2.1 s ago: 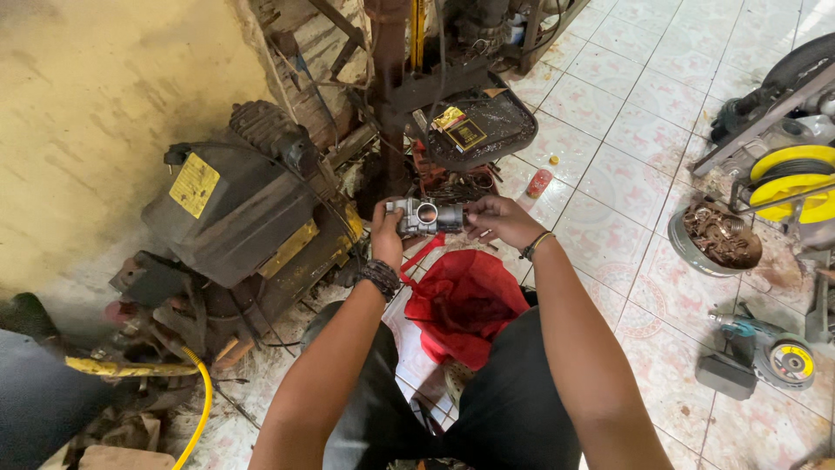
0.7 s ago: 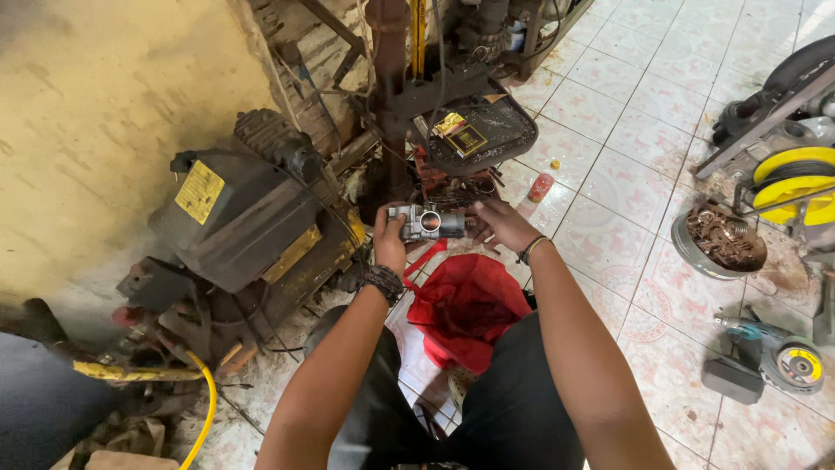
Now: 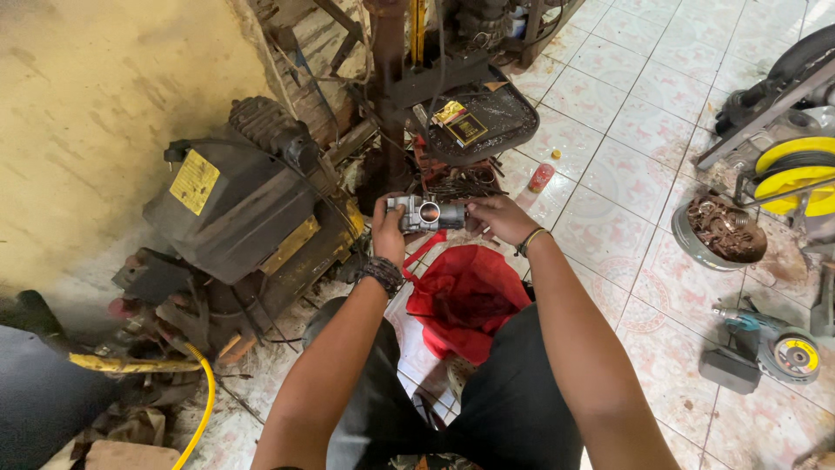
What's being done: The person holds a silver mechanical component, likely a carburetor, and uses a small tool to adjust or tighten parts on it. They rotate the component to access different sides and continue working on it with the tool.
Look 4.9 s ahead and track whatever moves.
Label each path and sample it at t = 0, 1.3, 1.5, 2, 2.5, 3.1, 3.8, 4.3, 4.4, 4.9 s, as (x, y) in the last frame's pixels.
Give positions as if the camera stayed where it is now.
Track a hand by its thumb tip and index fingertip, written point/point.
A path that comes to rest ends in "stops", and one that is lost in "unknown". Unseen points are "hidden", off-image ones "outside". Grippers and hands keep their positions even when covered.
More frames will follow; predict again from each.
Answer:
right hand: (467, 207)/(462, 204) (463, 212)/(461, 210) (463, 208)/(460, 211) (472, 190)/(464, 210) (466, 203)/(463, 213) (465, 209)/(466, 204) (468, 194)/(464, 207) (465, 203)/(462, 211) (466, 200)/(464, 218) (465, 213)/(463, 207)

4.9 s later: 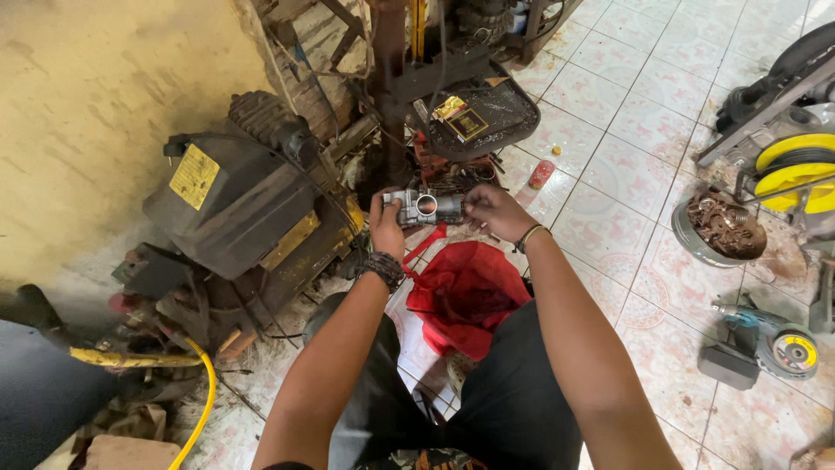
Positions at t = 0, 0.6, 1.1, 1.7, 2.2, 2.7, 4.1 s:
right hand: (466, 208)/(465, 203) (464, 197)/(462, 204) (462, 202)/(457, 205) (461, 203)/(458, 204) (463, 196)/(460, 200) (460, 195)/(457, 200) (444, 212)/(445, 203)

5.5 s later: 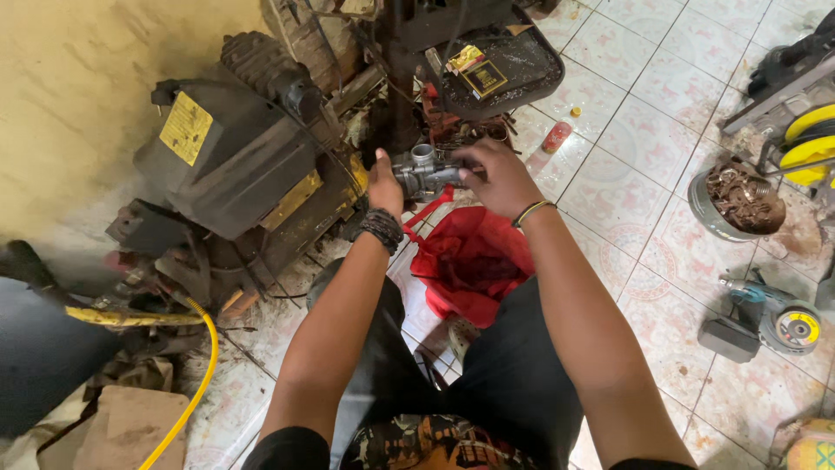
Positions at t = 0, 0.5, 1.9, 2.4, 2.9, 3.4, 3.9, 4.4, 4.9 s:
silver carburetor: (423, 175) (430, 182) (426, 182) (426, 184) (440, 179) (441, 165) (437, 157) (457, 162) (456, 156)
left hand: (376, 154)/(388, 166) (387, 158)/(395, 168) (390, 153)/(395, 169) (391, 155)/(397, 172) (430, 148)/(420, 165) (447, 172)/(416, 159) (456, 176)/(409, 149) (467, 187)/(438, 160) (429, 160)/(428, 147)
right hand: (462, 175)/(456, 158) (467, 174)/(459, 166) (443, 191)/(452, 180) (443, 194)/(450, 182) (461, 175)/(462, 164) (469, 166)/(469, 152) (468, 156)/(481, 153) (480, 142)/(473, 155) (482, 144)/(479, 153)

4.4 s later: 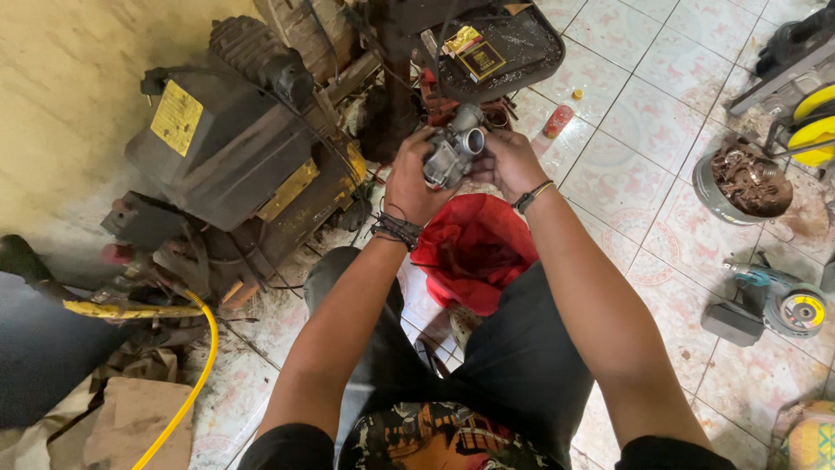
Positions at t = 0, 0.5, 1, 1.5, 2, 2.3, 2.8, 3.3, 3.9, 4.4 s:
silver carburetor: (454, 149) (453, 143) (452, 146) (456, 146) (458, 152) (452, 143) (437, 136) (429, 134) (435, 137) (424, 135)
left hand: (465, 174)/(434, 147) (426, 147)/(425, 134) (432, 161)/(427, 139) (440, 166)/(429, 141) (455, 181)/(449, 153) (452, 165)/(434, 141) (450, 164)/(419, 135) (445, 159)/(403, 126) (453, 163)/(412, 129) (444, 154)/(397, 124)
right hand: (478, 127)/(471, 141) (480, 129)/(477, 138) (474, 135)/(471, 142) (478, 137)/(478, 134) (479, 135)/(478, 134) (481, 128)/(488, 120) (459, 148)/(470, 153) (464, 140)/(461, 164) (459, 143)/(462, 161) (472, 134)/(463, 157)

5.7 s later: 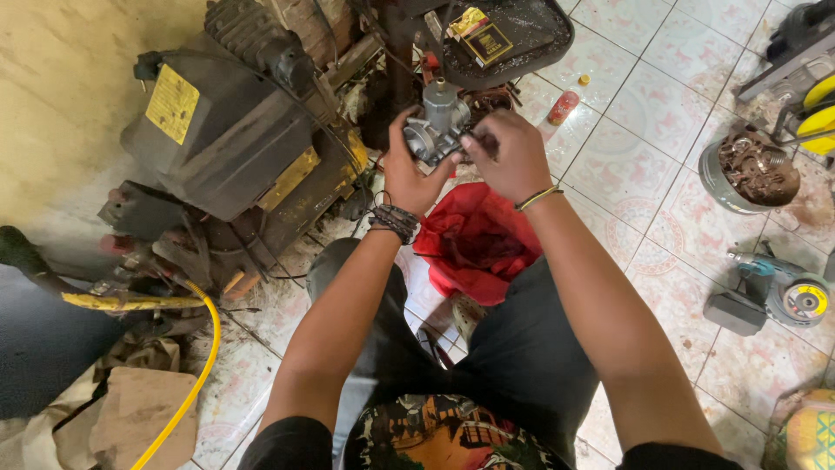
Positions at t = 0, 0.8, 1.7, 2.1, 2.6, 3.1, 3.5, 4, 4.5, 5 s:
right hand: (465, 141)/(477, 139) (459, 128)/(458, 123) (462, 132)/(461, 123) (465, 134)/(467, 124) (470, 132)/(469, 124) (466, 136)/(466, 130) (472, 115)/(471, 150) (466, 133)/(464, 142) (462, 138)/(471, 149) (461, 142)/(472, 141)

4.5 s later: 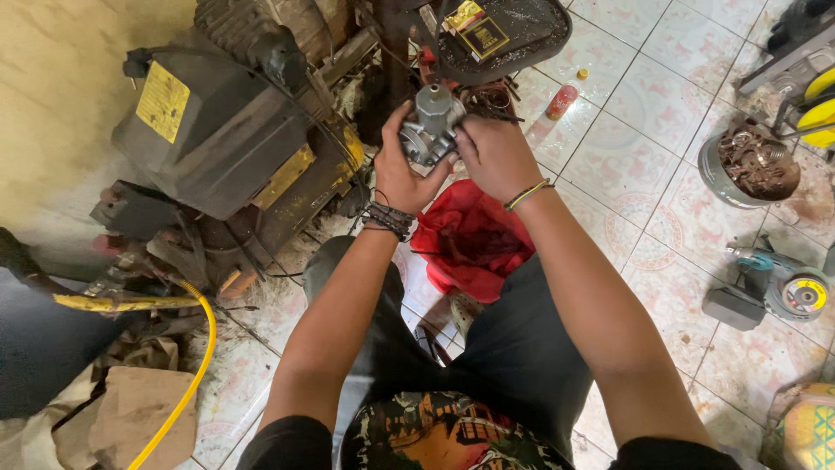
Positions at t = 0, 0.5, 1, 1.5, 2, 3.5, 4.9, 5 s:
silver carburetor: (431, 125) (428, 124) (416, 120) (421, 123) (423, 125) (424, 124) (409, 123) (411, 127)
left hand: (451, 154)/(403, 101) (450, 149)/(404, 100) (443, 140)/(386, 101) (445, 148)/(392, 108) (450, 150)/(395, 108) (443, 147)/(393, 101) (441, 141)/(397, 126) (446, 142)/(395, 123)
right hand: (457, 133)/(466, 144) (456, 137)/(467, 136) (454, 128)/(456, 111) (452, 128)/(452, 120) (456, 128)/(457, 122) (450, 128)/(453, 127) (447, 159)/(443, 132) (441, 165)/(443, 135)

